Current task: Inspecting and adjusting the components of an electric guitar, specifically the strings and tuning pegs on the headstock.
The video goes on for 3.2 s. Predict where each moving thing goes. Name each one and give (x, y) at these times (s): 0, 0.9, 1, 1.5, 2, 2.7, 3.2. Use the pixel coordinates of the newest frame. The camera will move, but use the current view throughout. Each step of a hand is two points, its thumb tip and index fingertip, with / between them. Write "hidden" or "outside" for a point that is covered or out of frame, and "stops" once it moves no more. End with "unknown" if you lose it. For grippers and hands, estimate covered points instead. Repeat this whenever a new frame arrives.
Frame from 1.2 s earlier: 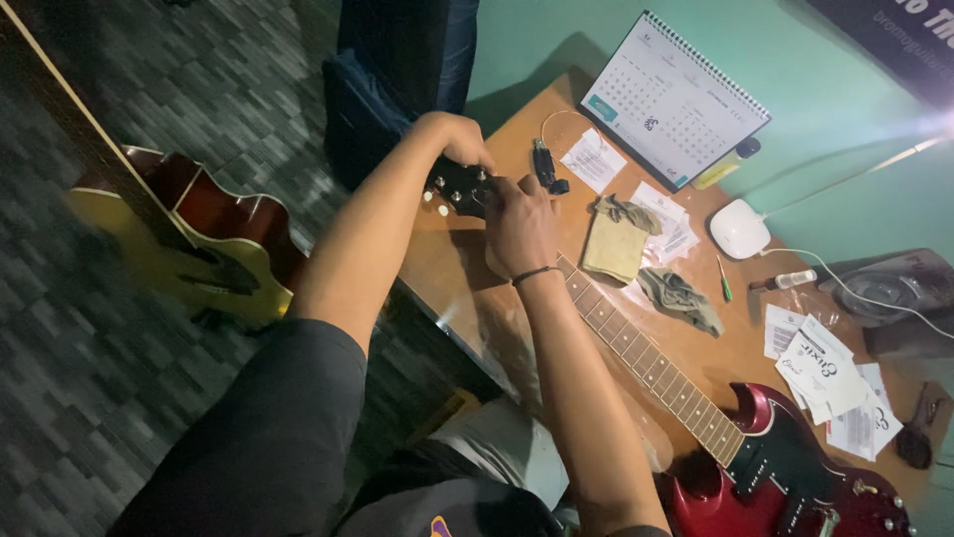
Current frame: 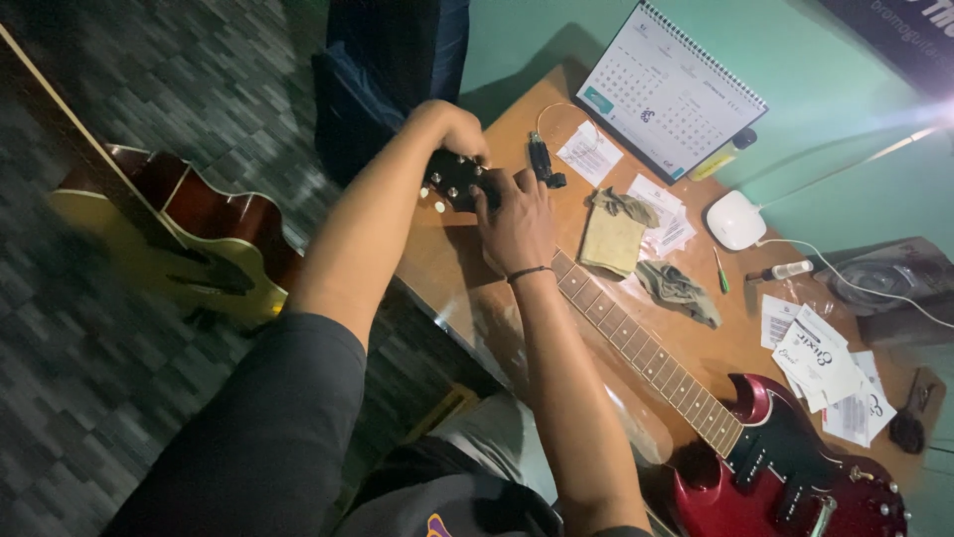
left hand: (491, 175)/(471, 164) (495, 161)/(486, 159) (494, 142)/(480, 156) (482, 155)/(476, 154) (468, 171)/(463, 166) (480, 189)/(482, 181) (480, 180)/(479, 176)
right hand: (477, 192)/(490, 182) (480, 193)/(495, 179) (480, 195)/(494, 180) (481, 193)/(490, 180) (491, 189)/(492, 181) (501, 179)/(498, 182) (492, 185)/(494, 190)

